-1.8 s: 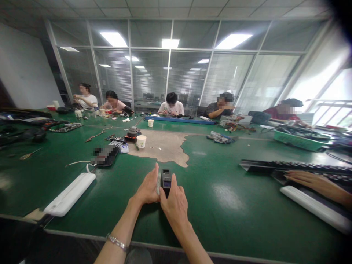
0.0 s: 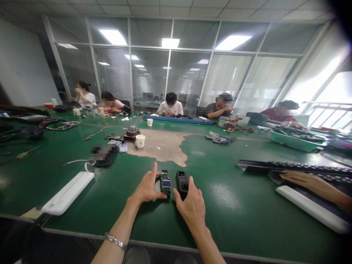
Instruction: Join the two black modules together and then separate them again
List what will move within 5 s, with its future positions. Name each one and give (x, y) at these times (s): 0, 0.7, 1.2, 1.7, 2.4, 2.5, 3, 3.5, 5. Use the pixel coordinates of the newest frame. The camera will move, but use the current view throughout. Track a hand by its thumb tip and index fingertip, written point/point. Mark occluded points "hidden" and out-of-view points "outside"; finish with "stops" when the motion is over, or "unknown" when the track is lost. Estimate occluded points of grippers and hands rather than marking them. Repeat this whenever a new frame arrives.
black plastic module cover: (182, 183) (170, 174) (164, 180) (164, 180) (185, 182) (184, 182) (184, 184) (176, 175) (183, 175)
left hand: (166, 198)/(155, 163) (164, 196)/(154, 163) (160, 192)/(155, 164) (160, 191)/(155, 164) (166, 200)/(154, 163) (166, 199)/(154, 163) (166, 199)/(156, 163) (165, 198)/(154, 163) (167, 202)/(156, 163)
right hand: (178, 189)/(192, 177) (168, 177)/(180, 165) (163, 184)/(174, 170) (162, 184)/(173, 170) (184, 185)/(194, 174) (184, 186)/(194, 174) (180, 190)/(193, 176) (174, 179)/(185, 167) (180, 181)/(192, 168)

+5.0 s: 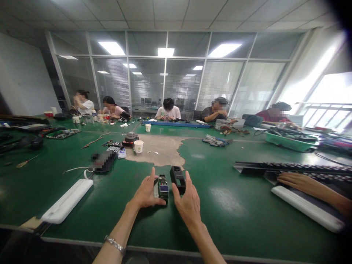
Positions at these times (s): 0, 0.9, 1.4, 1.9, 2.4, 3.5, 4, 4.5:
black plastic module cover: (178, 179) (180, 187) (180, 186) (164, 180) (162, 185) (179, 185) stops
left hand: (164, 206)/(153, 168) (164, 202)/(154, 168) (164, 202)/(154, 169) (161, 200)/(151, 168) (156, 197)/(153, 170) (164, 204)/(152, 168) stops
right hand: (176, 185)/(187, 172) (178, 193)/(189, 180) (179, 191)/(189, 178) (162, 183)/(173, 170) (159, 192)/(170, 177) (178, 190)/(188, 178) (177, 193)/(188, 180) (179, 193)/(189, 180)

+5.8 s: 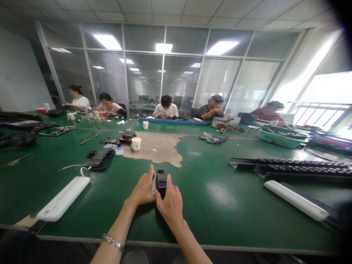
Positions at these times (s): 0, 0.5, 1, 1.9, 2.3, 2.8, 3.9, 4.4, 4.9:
black plastic module cover: (161, 181) (162, 177) (177, 181) (176, 182) (167, 176) (162, 177) (161, 178) (177, 180) (177, 182)
left hand: (157, 194)/(152, 166) (159, 194)/(152, 165) (163, 200)/(153, 166) (162, 198)/(153, 166) (162, 198)/(152, 165) (159, 196)/(150, 165) (160, 195)/(150, 166) (163, 200)/(152, 165) (162, 197)/(153, 165)
right hand: (159, 190)/(170, 175) (161, 181)/(171, 168) (176, 186)/(184, 174) (176, 187)/(183, 175) (167, 180)/(176, 167) (160, 181)/(169, 168) (160, 182)/(170, 169) (177, 183)/(186, 171) (176, 187)/(186, 176)

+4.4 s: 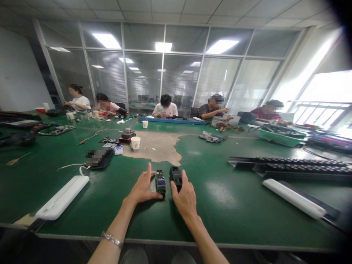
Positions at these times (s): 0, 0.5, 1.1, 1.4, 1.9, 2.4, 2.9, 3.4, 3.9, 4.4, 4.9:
black plastic module cover: (176, 178) (176, 181) (176, 180) (167, 172) (159, 174) (159, 178) (159, 178) (177, 172) (177, 180) stops
left hand: (162, 198)/(151, 164) (161, 196)/(151, 164) (161, 195)/(151, 164) (160, 194)/(150, 164) (156, 190)/(150, 164) (155, 189)/(152, 165) (156, 189)/(152, 164) (162, 198)/(150, 164) stops
right hand: (175, 182)/(184, 170) (175, 186)/(184, 174) (175, 184)/(183, 173) (166, 176)/(175, 164) (158, 179)/(166, 165) (157, 185)/(166, 171) (158, 185)/(166, 171) (175, 176)/(183, 164) (175, 184)/(184, 172) stops

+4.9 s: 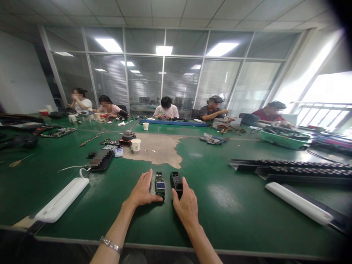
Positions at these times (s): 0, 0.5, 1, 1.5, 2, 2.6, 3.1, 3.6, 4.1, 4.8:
black plastic module cover: (177, 183) (160, 177) (158, 182) (159, 177) (178, 183) (178, 183) (165, 177) (158, 183) (157, 183) (175, 180)
left hand: (161, 201)/(153, 170) (159, 200)/(156, 178) (154, 197)/(153, 171) (159, 202)/(151, 170) unknown
right hand: (176, 189)/(184, 177) (159, 179)/(168, 167) (155, 189)/(166, 173) (159, 180)/(169, 167) (177, 185)/(187, 175) (176, 188)/(186, 177) (165, 180)/(174, 168) (157, 188)/(166, 174) (154, 188)/(166, 174) (174, 184)/(185, 172)

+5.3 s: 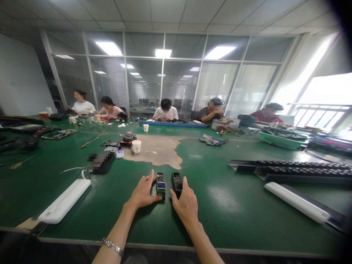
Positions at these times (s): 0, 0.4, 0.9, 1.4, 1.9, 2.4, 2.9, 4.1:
black plastic module cover: (177, 184) (177, 184) (164, 177) (160, 184) (161, 179) (178, 181) (178, 185) (161, 179)
right hand: (175, 189)/(186, 177) (176, 189)/(186, 178) (163, 180)/(174, 168) (159, 189)/(169, 175) (160, 183)/(171, 170) (178, 186)/(188, 174) (178, 189)/(188, 177) (159, 183)/(169, 170)

